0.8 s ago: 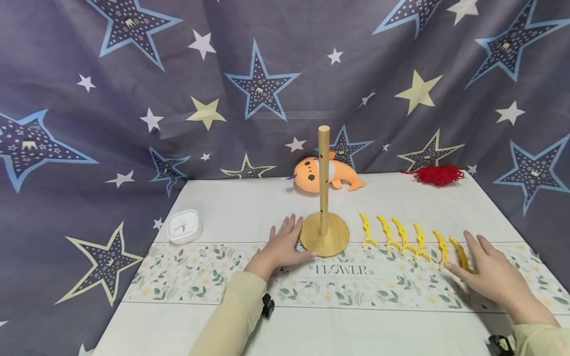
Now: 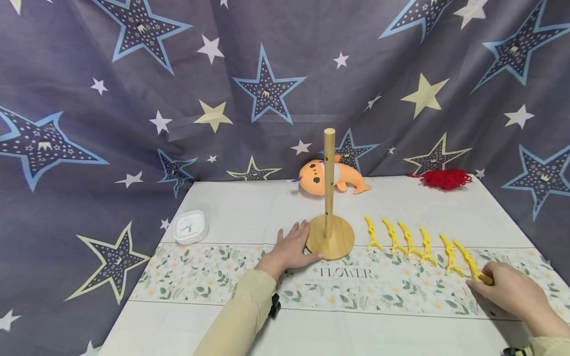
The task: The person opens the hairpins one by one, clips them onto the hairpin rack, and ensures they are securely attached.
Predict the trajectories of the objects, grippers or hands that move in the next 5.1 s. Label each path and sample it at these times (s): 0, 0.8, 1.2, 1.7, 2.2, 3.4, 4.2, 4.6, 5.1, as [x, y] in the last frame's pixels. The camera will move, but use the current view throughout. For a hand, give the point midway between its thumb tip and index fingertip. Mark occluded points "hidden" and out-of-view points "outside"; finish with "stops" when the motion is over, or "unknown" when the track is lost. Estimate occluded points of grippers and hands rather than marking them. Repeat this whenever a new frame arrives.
yellow hair clip: [470, 263] [444, 227] [420, 224] [388, 225] [366, 224] [335, 228] stops
right hand: [469, 283] [446, 239] [424, 230] [395, 228] [374, 226] [343, 225] [342, 224] [363, 225] [404, 229]

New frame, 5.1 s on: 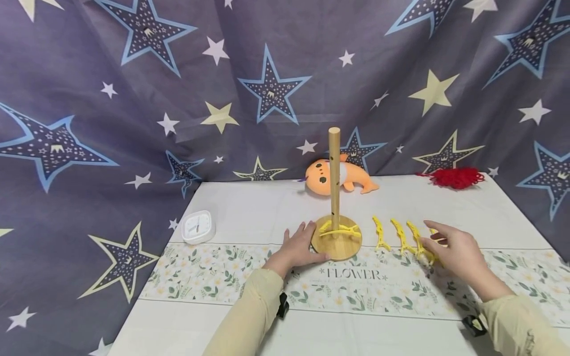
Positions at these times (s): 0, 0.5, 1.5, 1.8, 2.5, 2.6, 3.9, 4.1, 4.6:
yellow hair clip: [462, 256] [462, 256] [462, 256] [464, 252] [456, 230] [450, 227] [388, 220] [374, 220] [351, 223]
right hand: [413, 230] [444, 240] [454, 275] [458, 270] [460, 241] [456, 239] [397, 223] [383, 223] [360, 222]

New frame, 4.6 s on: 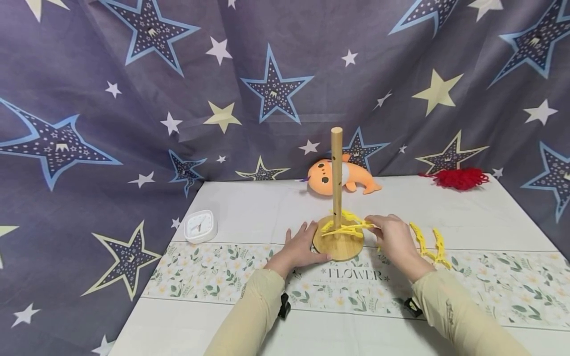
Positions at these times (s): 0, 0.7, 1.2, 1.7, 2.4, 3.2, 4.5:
yellow hair clip: [353, 223] [342, 226] stops
right hand: [362, 223] [350, 223] [355, 222] [380, 224] [419, 230] [435, 252] [440, 250]

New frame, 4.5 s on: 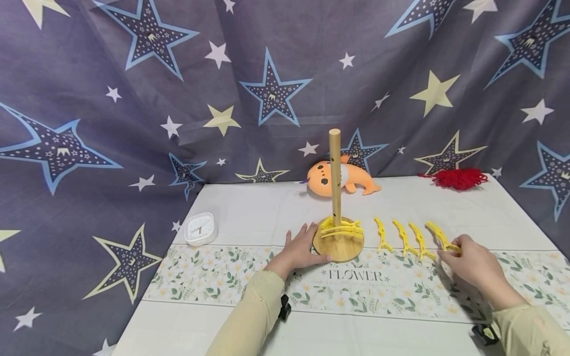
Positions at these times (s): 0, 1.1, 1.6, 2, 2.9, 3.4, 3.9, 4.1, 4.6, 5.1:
yellow hair clip: [442, 238] [394, 213] [376, 215] [364, 214] [344, 219] stops
right hand: [440, 250] [401, 218] [383, 215] [372, 214] [349, 216] [350, 216] [371, 215] [382, 215] [399, 218] [407, 230]

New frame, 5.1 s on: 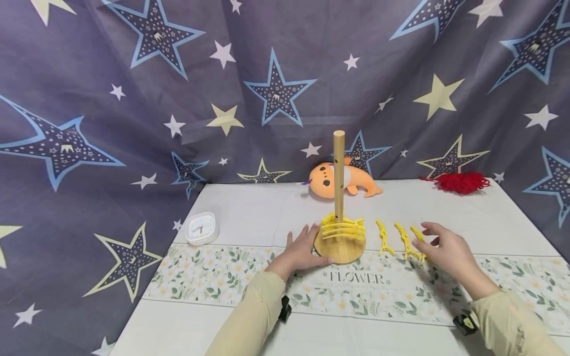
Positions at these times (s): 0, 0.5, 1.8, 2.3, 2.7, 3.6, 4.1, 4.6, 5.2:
yellow hair clip: [420, 239] [420, 239] [421, 237] [407, 218] [387, 214] [352, 214] [344, 217] stops
right hand: [409, 233] [416, 250] [419, 248] [411, 224] [394, 219] [361, 215] [352, 215] [354, 215] [384, 218]

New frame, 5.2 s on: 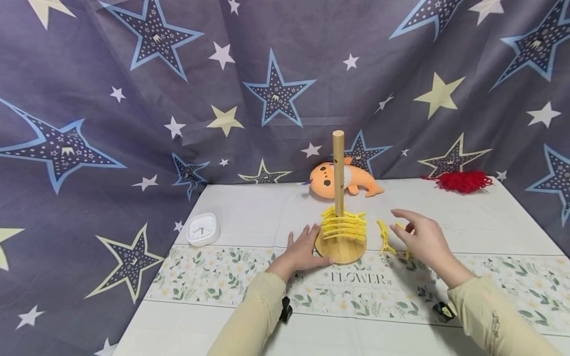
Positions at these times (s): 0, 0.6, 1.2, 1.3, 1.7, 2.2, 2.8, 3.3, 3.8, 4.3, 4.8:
yellow hair clip: [406, 240] [406, 240] [406, 240] [406, 240] [406, 239] [408, 236] [411, 221] [408, 212] [393, 210] [380, 213] [363, 210]
right hand: [385, 218] [401, 234] [402, 255] [402, 257] [403, 258] [406, 248] [411, 233] [411, 225] [401, 216] [390, 219] [369, 213]

